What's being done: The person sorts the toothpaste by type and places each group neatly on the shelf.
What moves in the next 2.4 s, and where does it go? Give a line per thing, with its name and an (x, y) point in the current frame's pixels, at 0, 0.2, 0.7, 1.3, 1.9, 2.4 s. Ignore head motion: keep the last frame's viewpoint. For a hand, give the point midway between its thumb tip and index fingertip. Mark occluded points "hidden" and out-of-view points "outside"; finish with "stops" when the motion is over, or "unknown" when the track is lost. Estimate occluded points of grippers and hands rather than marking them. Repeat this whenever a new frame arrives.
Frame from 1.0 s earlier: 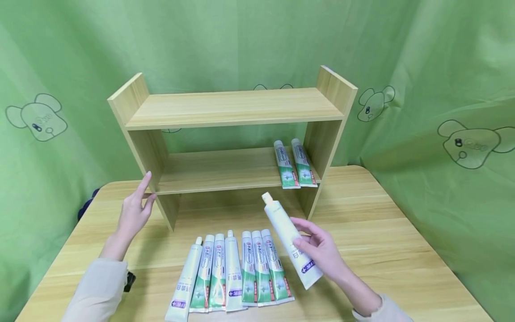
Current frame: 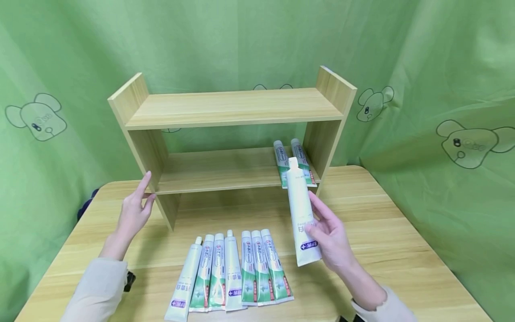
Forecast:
white toothpaste tube with purple label: (302, 214) (305, 207) (322, 178) (322, 150) (315, 129) (312, 118)
right hand: (318, 208) (323, 202) (339, 175) (340, 146) (331, 122) (327, 111)

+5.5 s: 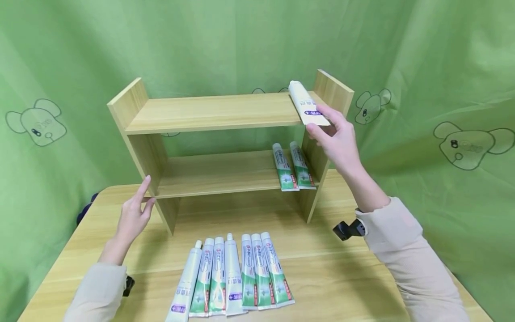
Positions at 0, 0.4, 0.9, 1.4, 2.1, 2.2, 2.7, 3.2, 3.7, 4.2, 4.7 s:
right hand: (324, 116) (322, 115) (330, 126) (336, 140) (328, 165) (327, 168) (318, 185) (307, 197) (298, 207) (292, 219) (290, 228)

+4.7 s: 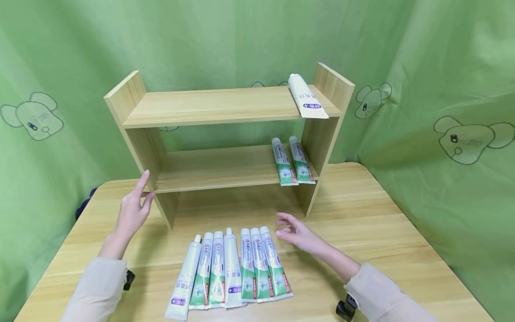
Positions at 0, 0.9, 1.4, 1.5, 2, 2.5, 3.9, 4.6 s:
green and white toothpaste tube: (274, 263) (274, 263) (274, 263) (274, 263) (274, 263) (274, 262) (274, 234) (273, 209)
right hand: (289, 223) (286, 236) (284, 241) (284, 242) (281, 245) (279, 248) (283, 220) (286, 202)

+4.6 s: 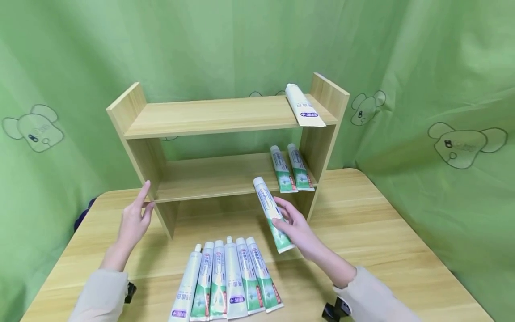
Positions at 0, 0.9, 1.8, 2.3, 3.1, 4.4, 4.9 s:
green and white toothpaste tube: (273, 216) (268, 199) (267, 193) (266, 189) (267, 182) (264, 175) (264, 174)
right hand: (286, 208) (283, 201) (284, 204) (281, 199) (282, 196) (280, 190) (280, 187)

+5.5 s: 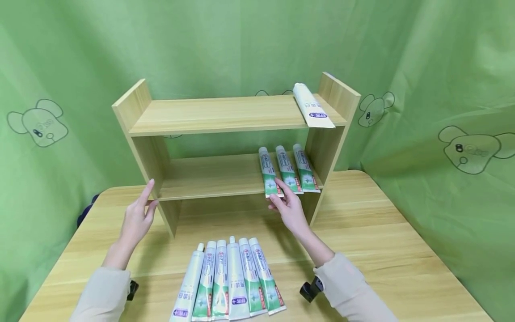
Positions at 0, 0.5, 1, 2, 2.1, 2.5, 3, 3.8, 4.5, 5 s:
right hand: (285, 187) (285, 186) (288, 190) (284, 217) (283, 218) (279, 224) (276, 234) (275, 246) (272, 252) (268, 253)

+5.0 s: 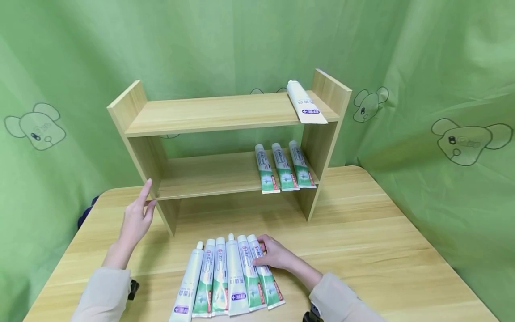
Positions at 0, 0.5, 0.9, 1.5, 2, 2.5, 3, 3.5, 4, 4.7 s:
green and white toothpaste tube: (264, 271) (264, 272) (265, 272) (270, 265) (271, 259) (269, 252) (266, 244) (262, 238) (257, 231) (254, 217)
right hand: (267, 250) (266, 249) (267, 248) (271, 241) (273, 235) (271, 228) (272, 219) (274, 223) (268, 216) (265, 204)

